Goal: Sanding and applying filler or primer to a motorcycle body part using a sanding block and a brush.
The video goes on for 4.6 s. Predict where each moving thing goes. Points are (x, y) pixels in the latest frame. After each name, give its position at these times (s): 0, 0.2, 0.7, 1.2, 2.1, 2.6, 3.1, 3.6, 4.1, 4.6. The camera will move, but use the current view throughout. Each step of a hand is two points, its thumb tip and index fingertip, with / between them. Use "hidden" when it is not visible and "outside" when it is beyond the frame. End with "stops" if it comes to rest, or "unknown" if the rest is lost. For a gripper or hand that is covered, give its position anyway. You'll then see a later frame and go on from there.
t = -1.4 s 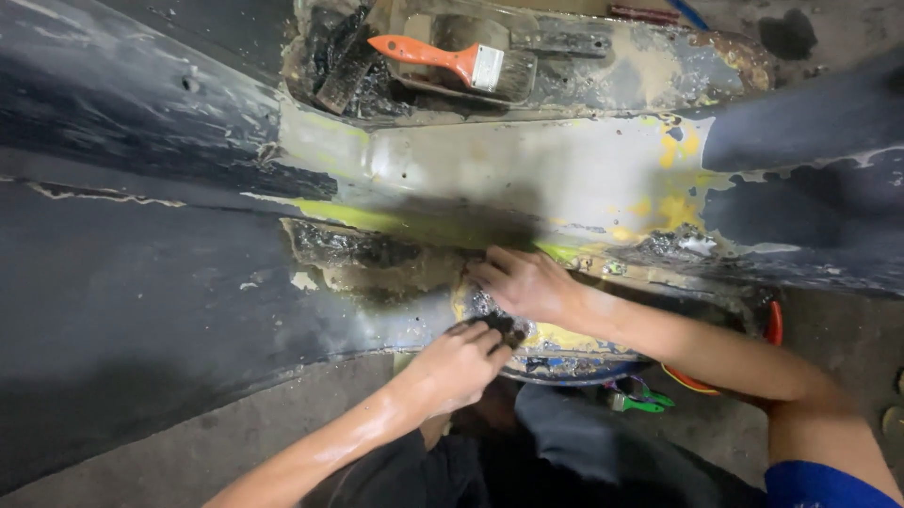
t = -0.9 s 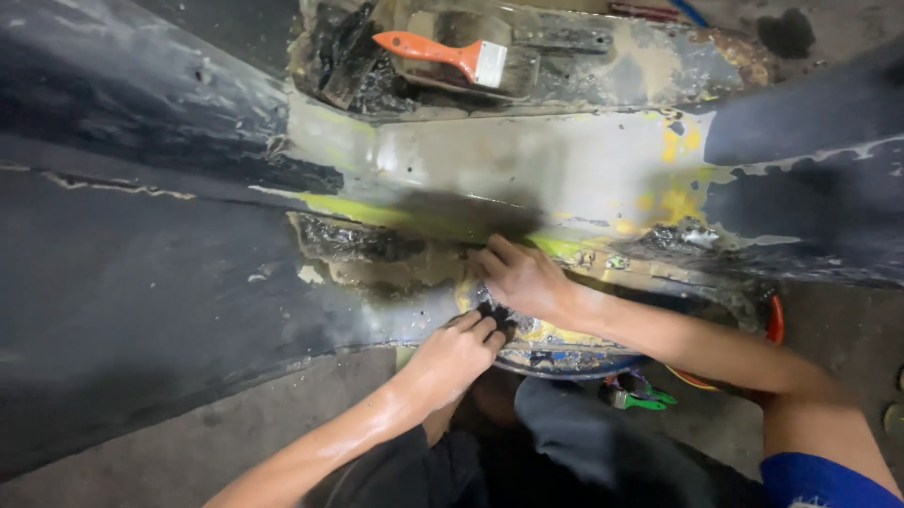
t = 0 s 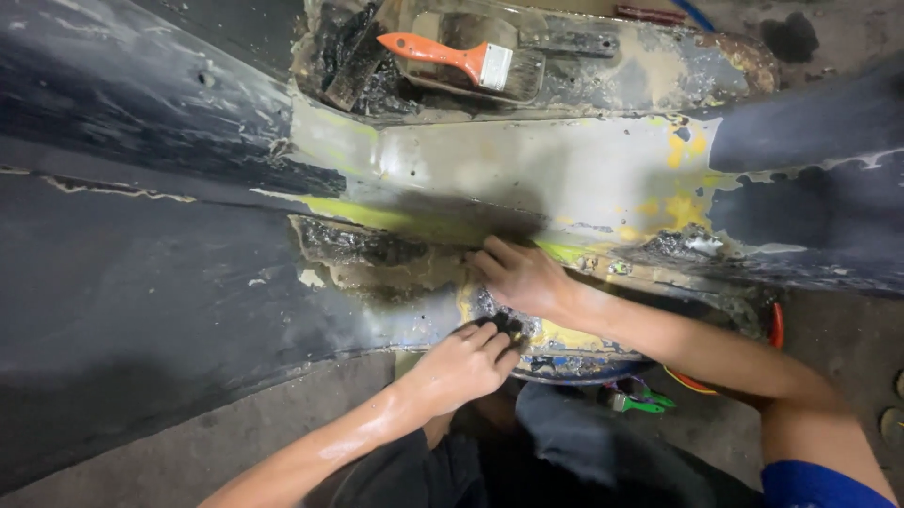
black flat scraper pad: (501, 326) (491, 340) (503, 337) (502, 335) (504, 336) (504, 346) (505, 347) (509, 357) (515, 354) (520, 351)
small dark sanding block: (475, 262) (465, 259) (445, 264) (433, 252) (442, 260) (447, 265) (470, 274) (477, 286) (483, 299) hidden
left hand: (509, 351)/(510, 353) (512, 385)/(514, 377) (510, 383)/(514, 374) (505, 382)/(513, 371) (506, 388)/(518, 373) (511, 394)/(523, 380) (523, 385)/(525, 377) (537, 381)/(540, 379) stops
right hand: (472, 265)/(481, 270) (481, 264)/(477, 259) (453, 268)/(444, 256) (446, 261)/(432, 258) (470, 290)/(454, 290) (453, 287)/(452, 285) (474, 275)/(472, 291) (461, 308)/(460, 309) (451, 330)/(458, 326) (446, 302)/(460, 304)

